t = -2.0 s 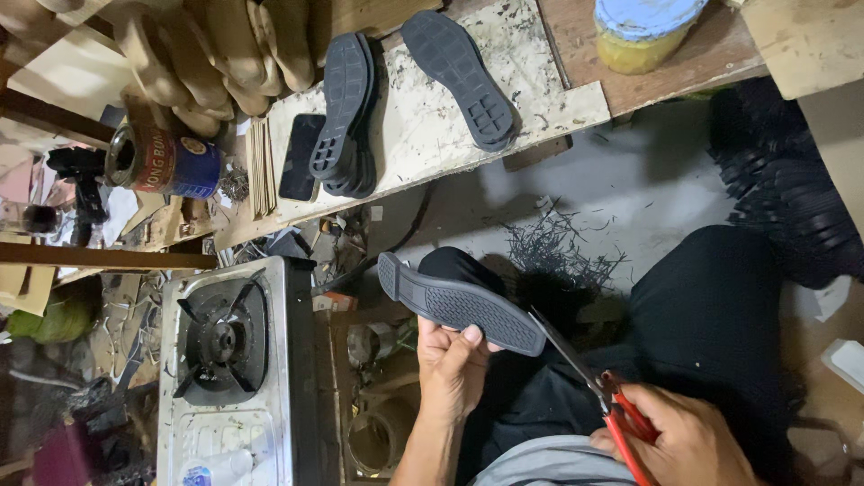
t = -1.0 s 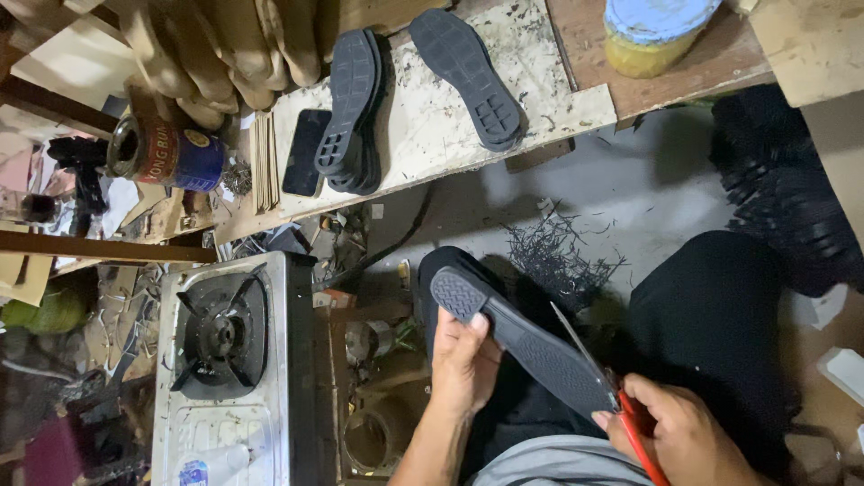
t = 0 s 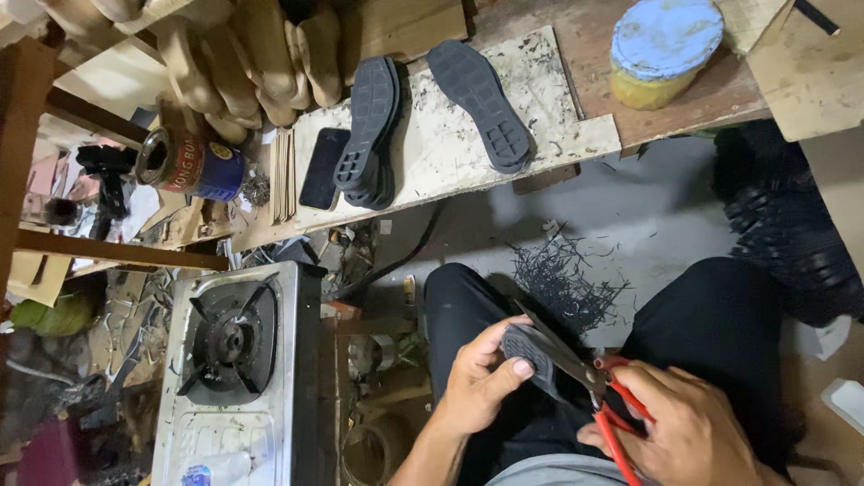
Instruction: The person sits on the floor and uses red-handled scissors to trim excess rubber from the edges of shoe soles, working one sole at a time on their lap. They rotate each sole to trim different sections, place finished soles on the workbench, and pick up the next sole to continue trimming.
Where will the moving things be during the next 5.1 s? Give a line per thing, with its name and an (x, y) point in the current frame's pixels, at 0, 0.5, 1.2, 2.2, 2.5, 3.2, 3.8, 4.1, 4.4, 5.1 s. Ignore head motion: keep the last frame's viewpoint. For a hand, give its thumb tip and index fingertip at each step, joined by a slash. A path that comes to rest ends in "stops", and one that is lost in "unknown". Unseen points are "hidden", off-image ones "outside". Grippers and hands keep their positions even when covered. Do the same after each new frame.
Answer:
red-handled scissors: (597, 383) (626, 408) (644, 427) (599, 369) (617, 372) (644, 374) (636, 383) (632, 379) (639, 388) (691, 336)
black rubber shoe sole: (532, 359) (531, 363) (535, 375) (526, 380) (513, 382) (462, 330) (344, 97) (349, 106) (339, 106) (346, 97)
left hand: (528, 366)/(531, 325) (528, 378)/(535, 334) (525, 389)/(542, 343) (505, 331)/(551, 310) (504, 329)/(551, 317) (470, 308)/(493, 287) (293, 130)/(272, 134) (338, 149)/(303, 149) (354, 152)/(326, 154) (373, 167)/(343, 142)
right hand: (591, 437)/(605, 373) (632, 468)/(640, 407) outside/(670, 442) (599, 415)/(617, 364) (618, 418)/(642, 363) (648, 422)/(658, 387) (637, 397)/(629, 373) (627, 391)/(618, 372) (627, 396)/(618, 380) (674, 378)/(689, 357)

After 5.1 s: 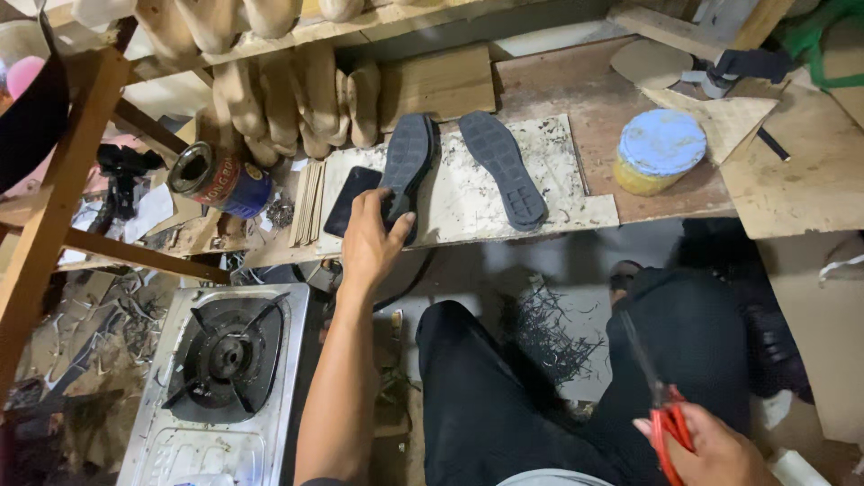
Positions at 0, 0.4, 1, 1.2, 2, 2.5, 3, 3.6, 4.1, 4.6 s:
red-handled scissors: (660, 397) (609, 380) (619, 389) (629, 385) (612, 339) (584, 354) (614, 388) (627, 391) (640, 392) (631, 352)
black rubber shoe sole: (505, 167) (505, 167) (501, 158) (452, 169) (547, 330) (537, 345) (526, 344) (535, 344) (531, 349) (431, 246)
left hand: (407, 218)/(384, 193) (504, 226)/(486, 198) (515, 194)/(510, 182) (431, 169)/(415, 142) (532, 318)/(536, 308) (521, 333)/(523, 323) (523, 341)/(526, 332) (535, 341)/(538, 330) (528, 348)/(533, 330) (502, 312)/(490, 279)
right hand: (645, 434)/(657, 416) (618, 411)/(621, 400) (623, 422)/(623, 409) (616, 403)/(623, 379) (596, 362)/(610, 338) (572, 396)/(589, 343) (624, 445)/(622, 390) (642, 443)/(630, 377) (655, 432)/(645, 390) (630, 390)/(628, 365)

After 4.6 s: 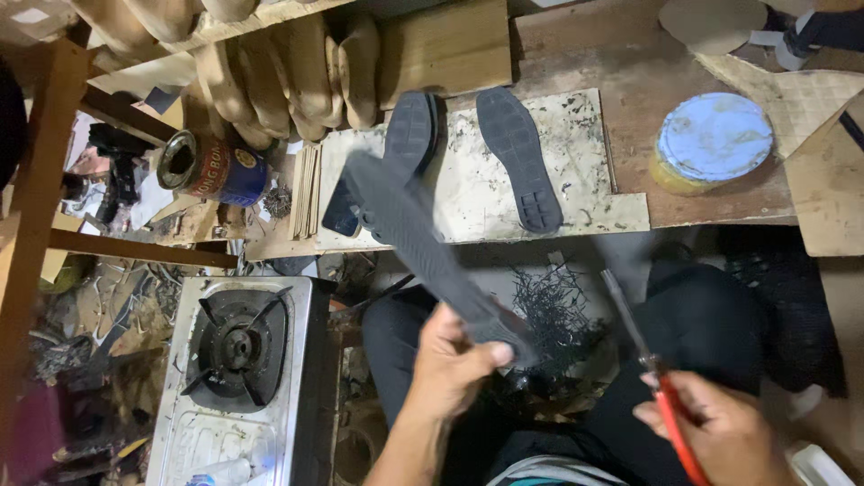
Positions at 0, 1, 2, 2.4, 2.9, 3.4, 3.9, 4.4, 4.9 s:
red-handled scissors: (655, 367) (623, 391) (590, 388) (589, 386) (591, 389) (596, 384) (627, 408) (628, 399) (602, 400)
black rubber shoe sole: (432, 259) (509, 326) (532, 362) (535, 366) (537, 368) (521, 362) (510, 359) (513, 360) (529, 372)
left hand: (506, 349)/(495, 309) (552, 391)/(548, 347) (509, 353)/(502, 341) (512, 355)/(503, 348) (513, 356)/(512, 341) (497, 349)/(500, 333) (490, 356)/(497, 339) (494, 347)/(499, 330) (502, 355)/(505, 337)
right hand: (649, 411)/(649, 380) (608, 439)/(623, 397) (576, 429)/(594, 373) (586, 433)/(599, 385) (588, 430)/(595, 375) (590, 431)/(600, 373) (629, 469)/(633, 397) (621, 445)/(632, 388) (594, 438)/(603, 391)

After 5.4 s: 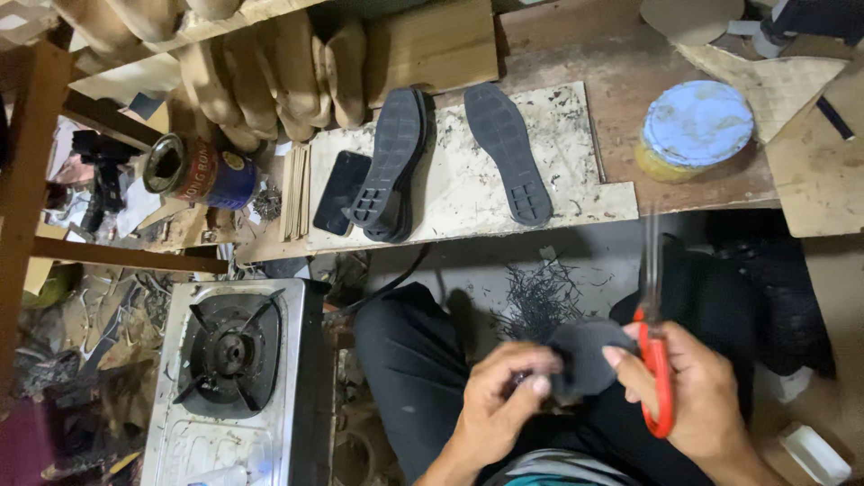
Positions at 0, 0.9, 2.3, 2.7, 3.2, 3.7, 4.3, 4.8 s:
red-handled scissors: (649, 324) (599, 390) (597, 401) (604, 397) (574, 383) (569, 379) (597, 379) (568, 375)
black rubber shoe sole: (581, 359) (469, 318) (472, 334) (476, 337) (454, 314) (456, 319) (501, 345) (515, 357)
left hand: (544, 384)/(550, 364) (484, 338)/(470, 300) (490, 363)/(485, 328) (496, 366)/(488, 328) (454, 331)/(443, 298) (461, 337)/(455, 308) (434, 311)/(438, 291) (498, 354)/(490, 308)
right hand: (614, 359)/(625, 338) (598, 442)/(610, 383) (602, 453)/(604, 404) (603, 443)/(611, 417) (559, 421)/(573, 365) (555, 414)/(572, 360) (583, 407)/(594, 384) (566, 427)/(580, 366)

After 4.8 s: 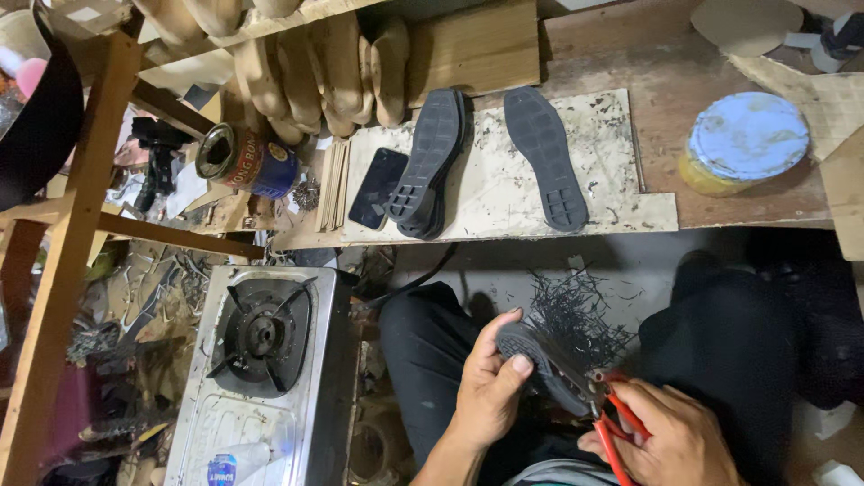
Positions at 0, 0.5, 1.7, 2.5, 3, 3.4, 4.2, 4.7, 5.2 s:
red-handled scissors: (595, 390) (628, 416) (617, 384) (658, 380) (647, 394) (636, 392) (637, 386) (679, 374) (623, 391)
black rubber shoe sole: (543, 367) (541, 380) (524, 399) (488, 274) (418, 148) (425, 155) stops
black rubber shoe sole: (547, 158) (547, 158) (547, 158) (547, 158) (547, 158) (547, 158) (561, 198) (473, 304) (556, 353)
left hand: (526, 362)/(519, 316) (541, 392)/(548, 340) (509, 332)/(562, 333) (457, 300)/(424, 254) (414, 199)/(400, 192) (419, 206)/(396, 185) (505, 225)/(508, 193) (458, 312)/(438, 269) (537, 348)/(537, 331)
right hand: (590, 443)/(609, 382) (628, 472)/(640, 401) (628, 429)/(641, 377) (666, 429)/(666, 399) (658, 428)/(669, 391) (651, 436)/(649, 409) (640, 416)/(662, 386) (660, 400)/(673, 375) (613, 441)/(625, 379)

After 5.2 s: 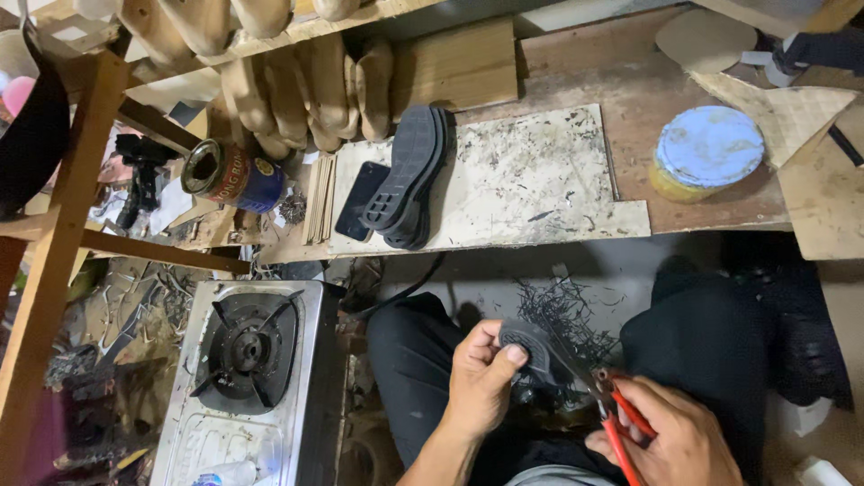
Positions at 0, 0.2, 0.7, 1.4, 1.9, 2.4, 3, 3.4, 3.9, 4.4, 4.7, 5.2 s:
red-handled scissors: (602, 389) (591, 383) (624, 416) (636, 414) (635, 400) (591, 398) (632, 399) (620, 398) (605, 395) (599, 395) (606, 397) (666, 359)
black rubber shoe sole: (537, 354) (546, 370) (529, 370) (529, 367) (416, 329) (490, 332) (503, 335) (537, 347) (529, 347) (535, 355) (542, 368) (598, 385)
left hand: (519, 349)/(519, 333) (528, 360)/(529, 344) (523, 379)/(523, 362) (521, 371)/(521, 342) (493, 348)/(487, 329) (512, 363)/(520, 342) (539, 395)/(541, 364) (509, 345)/(526, 320) (503, 341)/(504, 318) (515, 353)/(516, 328) (520, 355)/(522, 328) (568, 403)/(571, 381)
right hand: (595, 438)/(604, 378) (579, 434)/(594, 374) (630, 475)/(630, 406) (637, 472)/(646, 430) (622, 449)/(630, 397) (579, 450)/(604, 385) (623, 447)/(629, 398) (604, 430)/(615, 397) (593, 435)/(610, 379) (591, 427)/(602, 377) (600, 430)/(605, 380) (628, 387)/(642, 372)

